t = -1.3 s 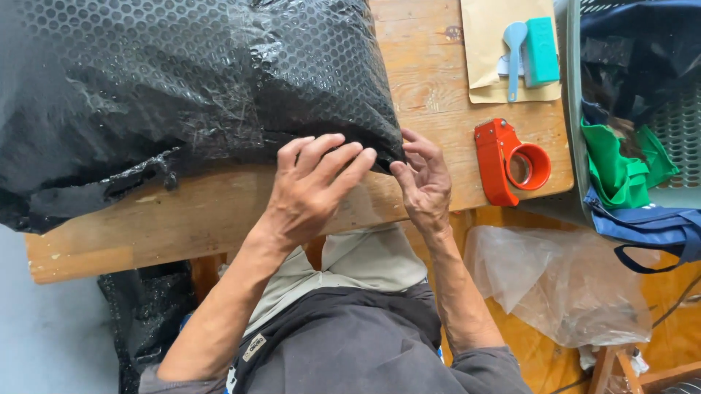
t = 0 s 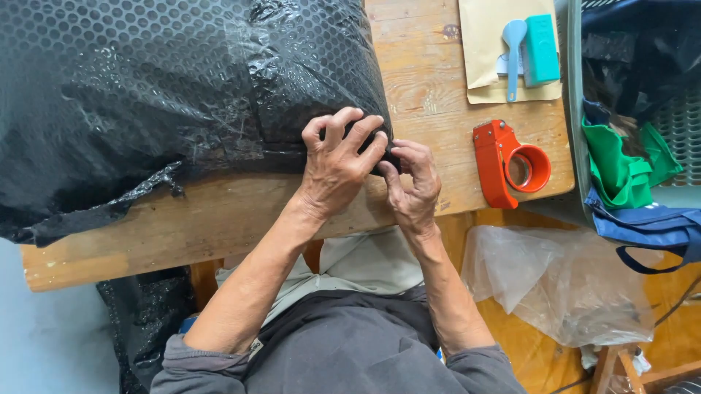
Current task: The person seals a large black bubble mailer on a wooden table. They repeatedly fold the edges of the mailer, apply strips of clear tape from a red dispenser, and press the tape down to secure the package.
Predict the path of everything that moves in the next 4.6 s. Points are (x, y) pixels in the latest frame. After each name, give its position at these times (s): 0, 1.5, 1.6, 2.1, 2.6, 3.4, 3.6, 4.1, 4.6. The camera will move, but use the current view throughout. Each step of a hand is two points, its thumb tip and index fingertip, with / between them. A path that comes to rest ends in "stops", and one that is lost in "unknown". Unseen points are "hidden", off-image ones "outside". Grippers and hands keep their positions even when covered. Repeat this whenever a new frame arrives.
large black bubble mailer: (175, 74) (197, 97) stops
red tape dispenser: (504, 163) (402, 264) (400, 264) (390, 264) (375, 261) (370, 259) (377, 259) (483, 217) (496, 170)
strip of clear tape: hidden hidden hidden hidden hidden (351, 215) (369, 226) (388, 224) (380, 207)
left hand: (378, 138)/(382, 138) (376, 217)/(361, 197) (379, 221)/(362, 198) (379, 224)/(374, 211) (364, 209)/(361, 207) (345, 203)/(343, 201) (370, 234)/(370, 235) (394, 247)/(389, 241) (360, 217)/(361, 205)
right hand: (384, 159)/(398, 149) (405, 278)/(404, 272) (403, 279)/(402, 271) (396, 283)/(398, 276) (379, 277)/(384, 273) (362, 282)/(380, 276) (366, 278)/(384, 275) (456, 226)/(480, 232) (474, 179)/(516, 165)

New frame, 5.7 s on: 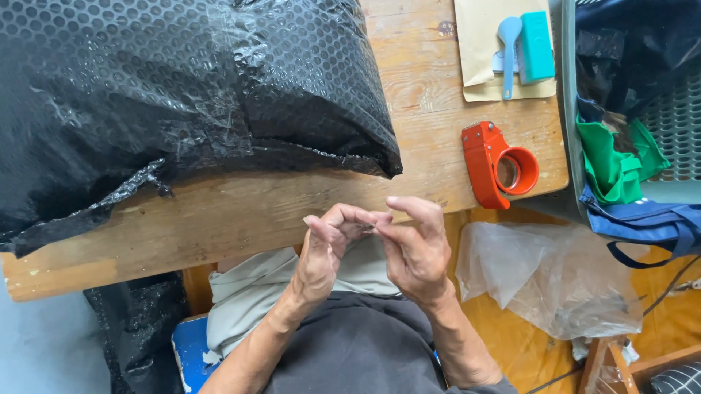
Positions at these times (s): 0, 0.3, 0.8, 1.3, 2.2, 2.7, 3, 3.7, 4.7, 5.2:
large black bubble mailer: (179, 80) (179, 80) (179, 80) (177, 85) (170, 77) (162, 71) (159, 70) (156, 64) (154, 57) (156, 58)
strip of clear tape: (373, 224) (374, 240) (386, 273) (410, 179) (411, 155) (372, 159) (369, 139) (369, 140) (366, 125) (365, 131)
left hand: (303, 220)/(377, 217) (335, 224)/(381, 206) (346, 212)/(362, 177) (357, 156)/(360, 147) (363, 140)/(348, 141) (366, 142)/(350, 145) (364, 141)/(350, 146) (358, 146)/(349, 143) (353, 127)/(348, 111) (344, 124)/(345, 66)
right hand: (375, 228)/(377, 228) (379, 246)/(380, 246) (385, 292)/(387, 289) (411, 201)/(460, 180) (390, 173)/(426, 155) (371, 166)/(386, 157) (359, 155)/(379, 148) (360, 145)/(382, 137) (360, 132)/(388, 117) (368, 123)/(379, 116)

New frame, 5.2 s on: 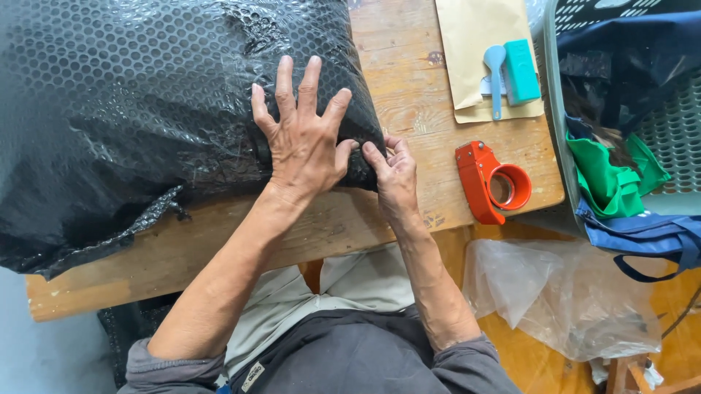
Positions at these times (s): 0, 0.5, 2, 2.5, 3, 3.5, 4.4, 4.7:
large black bubble mailer: (177, 94) (180, 97) (181, 98) (183, 100) (182, 99) (183, 97) (163, 103) (160, 105)
left hand: (346, 146)/(346, 95) (355, 136)/(344, 96) (350, 161)/(344, 93) (351, 169)/(344, 92) (344, 147)/(345, 95) (317, 121)/(326, 90) (274, 169)/(268, 153) (246, 185)/(241, 156)
right hand: (368, 145)/(379, 139) (375, 138)/(374, 145) (356, 160)/(363, 132) (359, 171)/(364, 131) (371, 159)/(364, 133) (375, 152)/(393, 121) (305, 165)/(303, 147) (299, 164)/(303, 152)

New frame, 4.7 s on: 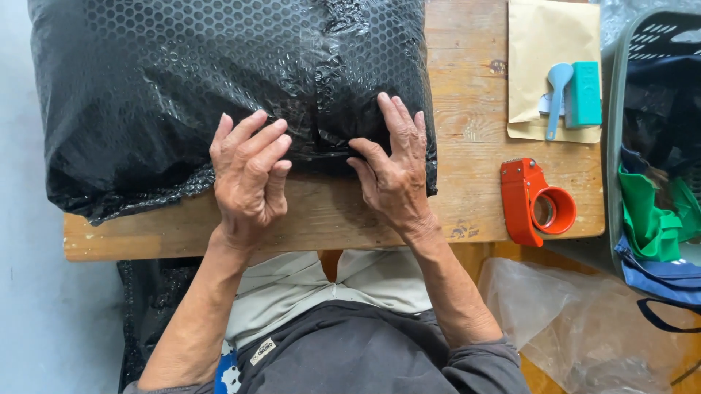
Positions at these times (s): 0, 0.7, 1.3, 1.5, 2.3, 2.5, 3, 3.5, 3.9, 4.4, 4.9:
large black bubble mailer: (230, 74) (227, 76) (241, 80) (256, 106) stops
red tape dispenser: (530, 201) (528, 199) (531, 197) (526, 209) (399, 280) (389, 282) (387, 290) (383, 288) (393, 287) (507, 234) (522, 203)
strip of clear tape: hidden hidden hidden hidden hidden hidden (371, 240) (363, 234) (385, 244) (411, 244) (384, 221)
left hand: (295, 167)/(294, 138) (339, 146)/(326, 154) (349, 141)/(332, 137) (357, 160)/(333, 139) (382, 231)/(369, 209) (374, 229)/(361, 207) (365, 225)/(357, 209) (356, 220)/(346, 202) (390, 257)/(387, 240) (412, 278)/(402, 229) (318, 240)/(367, 186)
right hand: (345, 155)/(351, 143) (496, 186)/(529, 182) (500, 208)/(532, 211) (503, 217)/(531, 224) (397, 295)/(401, 288) (390, 297)/(395, 293) (386, 303)/(394, 306) (385, 299)/(396, 304) (387, 290)/(394, 295) (483, 242)/(504, 248) (496, 214)/(526, 203)

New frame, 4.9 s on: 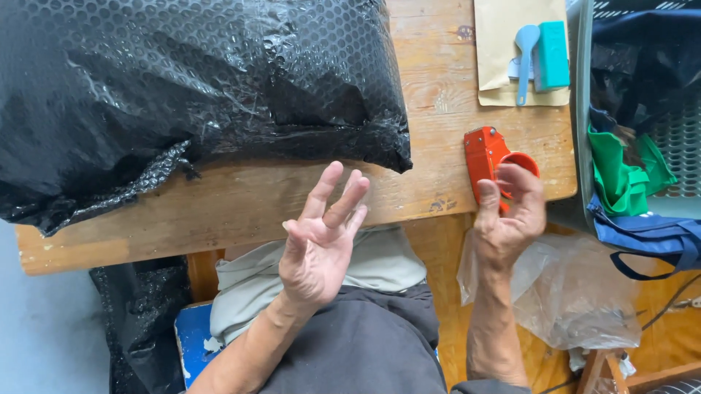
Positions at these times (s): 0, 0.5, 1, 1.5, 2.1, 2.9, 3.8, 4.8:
large black bubble mailer: (192, 71) (192, 71) (192, 71) (178, 73) (178, 67) stops
strip of clear tape: (357, 199) (359, 218) (416, 182) (335, 139) (321, 126) (327, 118) hidden hidden
left hand: (288, 224)/(337, 164) (333, 290)/(324, 177) (316, 154)/(283, 127) (289, 117)/(310, 64) (307, 122)/(304, 64) (322, 107)/(282, 48) (324, 96)/(264, 40) (330, 131)/(261, 44)
right hand: (471, 183)/(499, 169) (377, 209)/(376, 212) (424, 183)/(431, 189) (337, 141)/(363, 138) (316, 120)/(346, 116) (333, 110)/(400, 34) (337, 112)/(389, 42) (333, 127)/(379, 46)

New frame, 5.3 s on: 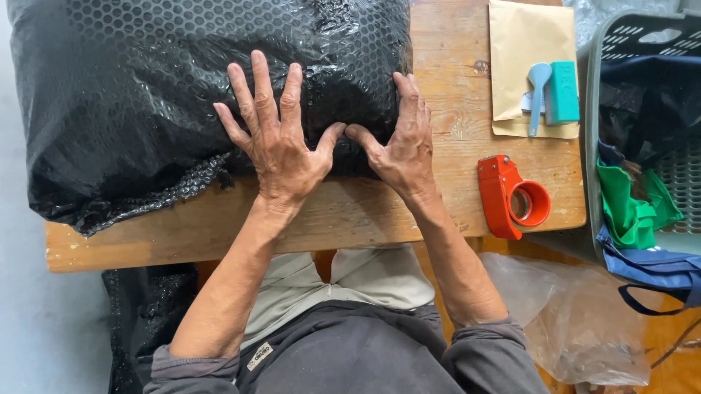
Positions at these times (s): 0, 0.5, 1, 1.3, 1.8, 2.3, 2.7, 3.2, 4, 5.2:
large black bubble mailer: (212, 78) (212, 75) (210, 70) (254, 67) (299, 70) (294, 73) (296, 71) (293, 69) (282, 65) (279, 73)
red tape dispenser: (507, 196) (507, 196) (507, 196) (507, 196) (507, 196) (528, 194) (528, 201) stops
left hand: (343, 125)/(296, 67) (324, 115)/(296, 72) (13, 98)/(38, 88) (76, 104)/(97, 90) (143, 102)/(143, 83) (144, 103)/(142, 83) (152, 106)/(138, 94) (149, 104)/(133, 82) (189, 211)/(201, 201) (164, 221)/(144, 201)
right hand: (351, 127)/(397, 74) (339, 137)/(396, 77) (376, 110)/(410, 68) (420, 88)/(443, 56) (502, 174)/(519, 172) (527, 202)/(540, 201) (391, 148)/(430, 103) (377, 154)/(436, 113) (271, 170)/(273, 163) (262, 171)/(275, 169)

